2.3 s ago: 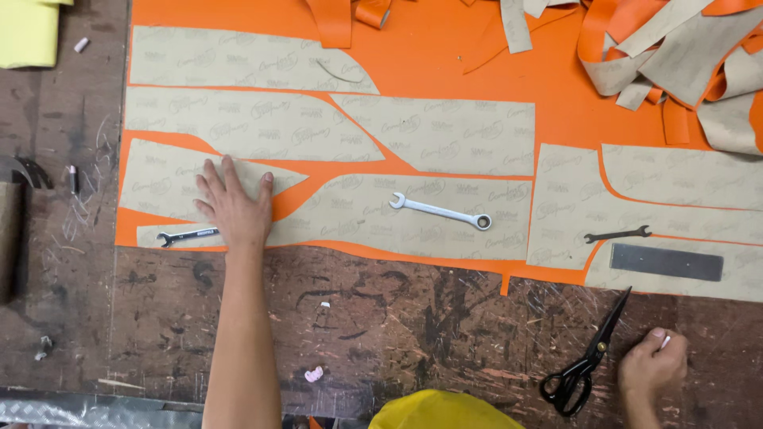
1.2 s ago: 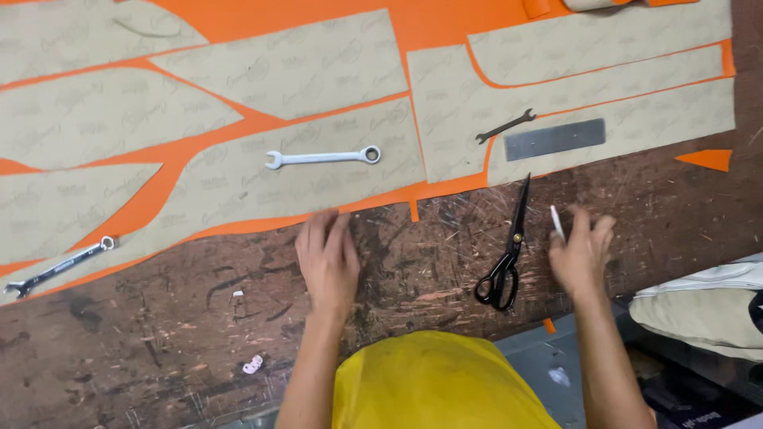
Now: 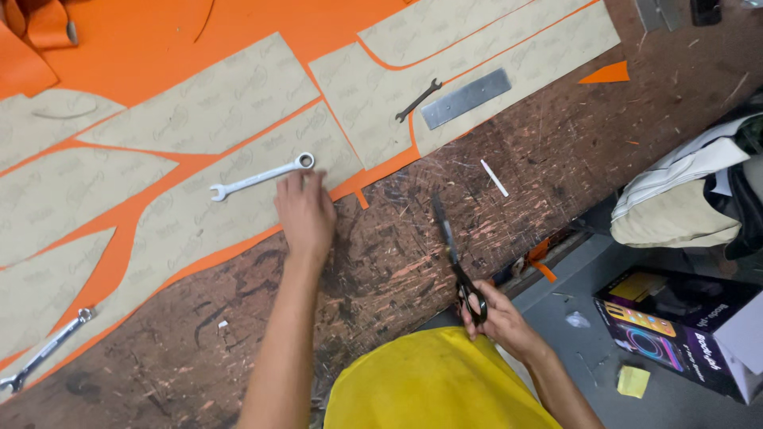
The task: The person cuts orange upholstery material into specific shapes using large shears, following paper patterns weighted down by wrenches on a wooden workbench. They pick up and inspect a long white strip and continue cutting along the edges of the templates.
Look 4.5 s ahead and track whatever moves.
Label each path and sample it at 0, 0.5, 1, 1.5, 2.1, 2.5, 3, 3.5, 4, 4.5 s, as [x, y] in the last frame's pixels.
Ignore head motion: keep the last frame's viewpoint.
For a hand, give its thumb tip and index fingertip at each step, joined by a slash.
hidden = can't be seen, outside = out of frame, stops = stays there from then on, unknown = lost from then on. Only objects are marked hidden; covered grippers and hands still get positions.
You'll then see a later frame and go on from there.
large black shears: [458, 267] [410, 242] [407, 234] [408, 228] [395, 208] [394, 205] [384, 190] [387, 187] [405, 118] [413, 107]
left hand: [320, 193]/[321, 172] [338, 188]/[325, 145] [335, 188]/[322, 143] [336, 192]/[322, 138] [333, 191]/[318, 137] [330, 190]/[320, 134] [333, 193]/[320, 139] [329, 185]/[318, 133] [327, 204]/[323, 141] [331, 200]/[323, 142]
right hand: [470, 298]/[457, 294] [433, 273]/[415, 272] [429, 268]/[414, 261] [428, 257]/[414, 251] [414, 239]/[404, 237] [407, 229]/[399, 228] [398, 216]/[388, 214] [407, 209]/[395, 214] [438, 97]/[425, 111] [446, 72]/[433, 86]

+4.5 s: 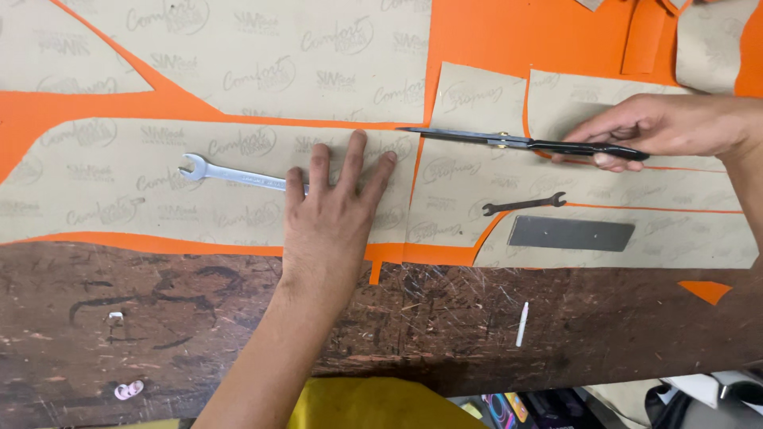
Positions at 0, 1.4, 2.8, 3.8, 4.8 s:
large black shears: [515, 142] [451, 128] [387, 113] [337, 98] [342, 61]
left hand: [345, 233]/[390, 148] [360, 221]/[369, 167] [369, 234]/[366, 184] [252, 199]/[239, 150] [154, 174]/[130, 136]
right hand: [598, 162]/[563, 149] [525, 160]/[496, 142] [454, 143]/[433, 125] [393, 127]/[377, 111] [403, 76]/[386, 59]

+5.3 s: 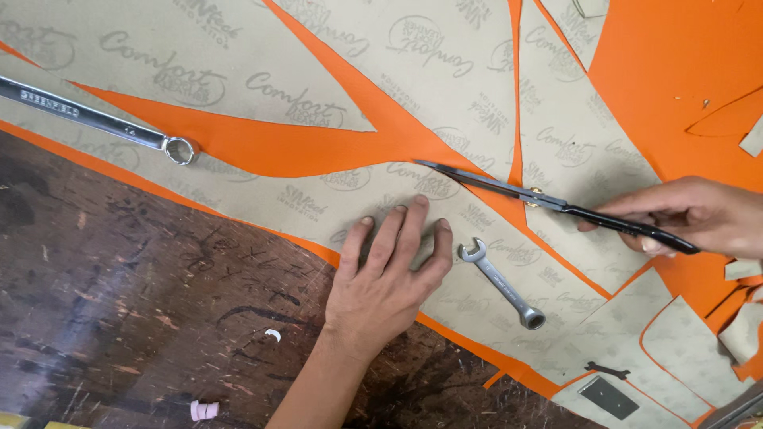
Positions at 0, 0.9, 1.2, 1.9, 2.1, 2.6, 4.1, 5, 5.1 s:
large black shears: [548, 201] [540, 167] [530, 162] [510, 152] [547, 163] [651, 306] [649, 326] stops
flat metal plate: [608, 398] [608, 398] [608, 398] [608, 398] [608, 398] [608, 398] [597, 392] [422, 273] [416, 277]
left hand: [428, 256]/[437, 230] [428, 259]/[439, 236] [427, 258]/[437, 235] [425, 258]/[435, 234] [433, 264]/[443, 239] [435, 264]/[442, 226] [381, 247]/[421, 215] [359, 246]/[365, 220] [370, 280]/[366, 243]
right hand: [639, 255]/[595, 228] [647, 209]/[600, 178] [646, 192]/[595, 160] [619, 178]/[581, 152] [655, 196]/[607, 170] [622, 347]/[630, 319] [597, 388]/[601, 371] [446, 314]/[466, 276] [432, 334]/[456, 290]

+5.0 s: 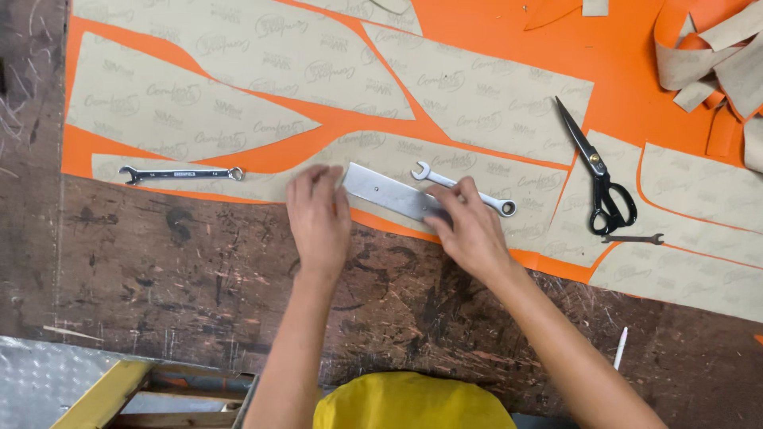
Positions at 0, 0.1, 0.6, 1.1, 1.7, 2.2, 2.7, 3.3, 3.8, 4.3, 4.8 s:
large black shears: [598, 170] [598, 170] [598, 170] [610, 174] [648, 290] [614, 274] [601, 271] [583, 268] [565, 263] [535, 260] [517, 255]
flat metal plate: [396, 195] [399, 202] [414, 198] stops
long orange upholstery strip: hidden hidden hidden hidden [454, 245] [457, 246] [453, 243] [445, 242] [438, 237] [427, 236] [423, 233]
left hand: [341, 186]/[336, 168] [363, 209]/[347, 185] [385, 238]/[382, 225] [517, 290]/[493, 268] [534, 271]/[539, 278] [538, 272]/[545, 278] [543, 271]/[549, 277] [546, 275]/[555, 283] [551, 277]/[560, 285] stops
right hand: [425, 218]/[428, 187] [427, 239]/[430, 202] [614, 212]/[625, 178] [608, 223]/[621, 198] [738, 303]/[684, 307] [683, 295]/[642, 289] [669, 295]/[631, 285] [652, 290]/[620, 280] [637, 286]/[605, 276] [612, 283]/[574, 271] [587, 277]/[555, 266]

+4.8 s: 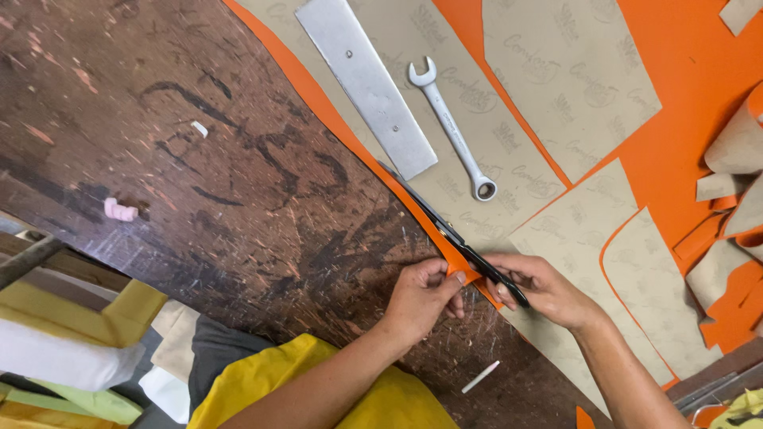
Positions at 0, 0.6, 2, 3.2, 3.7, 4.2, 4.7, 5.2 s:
large black shears: [455, 240] [441, 224] [403, 168] [415, 121] [406, 117] [371, 102] [335, 78] [331, 87]
long orange upholstery strip: [355, 145] [354, 135] [337, 122] [363, 143] [374, 170] [377, 183] [354, 168] [337, 161]
left hand: [462, 277]/[465, 285] [459, 279]/[461, 287] [443, 304]/[437, 315] [433, 321]/[430, 329] [436, 338]/[440, 343] [443, 345]/[459, 339] [407, 313]/[422, 309] [382, 282]/[399, 278]
right hand: [498, 292]/[474, 263] [489, 283]/[461, 250] [445, 233]/[424, 203] [471, 177]/[448, 152] [467, 176]/[439, 139] [407, 152]/[394, 131] [361, 131]/[361, 116] [355, 135]/[356, 120]

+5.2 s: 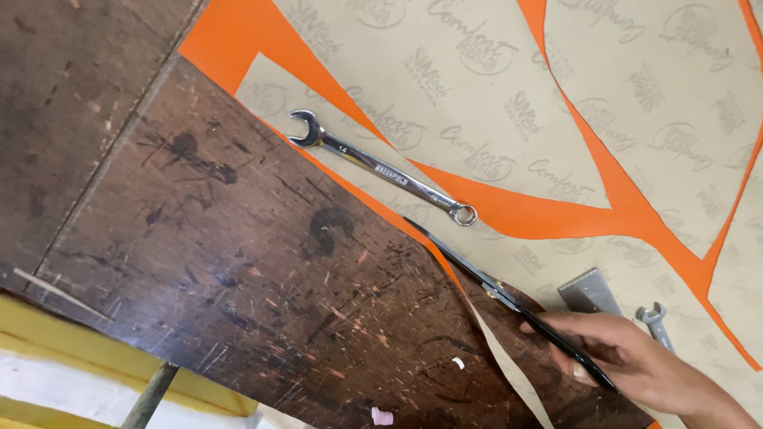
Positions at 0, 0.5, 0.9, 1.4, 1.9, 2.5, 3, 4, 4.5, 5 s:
large black shears: [503, 297] [476, 284] [475, 284] [464, 263] [462, 260] [441, 245] [419, 232] [464, 249] [572, 366] outside
long orange upholstery strip: [483, 328] [469, 330] [469, 327] [449, 312] [437, 305] [438, 297] [441, 297] [313, 324] [314, 371] outside
left hand: outside/[543, 417] [530, 422]/[536, 410] [519, 410]/[525, 399] [507, 408]/[514, 393] [372, 233]/[369, 217] [360, 219]/[371, 219] [361, 224]/[372, 220] [134, 348]/[127, 344] [327, 403]/[317, 381] outside
right hand: [560, 363]/[531, 325] [545, 353]/[512, 315] [541, 351]/[514, 321] [523, 334]/[499, 295] [521, 330]/[498, 289] [501, 316]/[476, 273] [477, 306]/[453, 262] [526, 311]/[495, 289] outside/[550, 400] outside

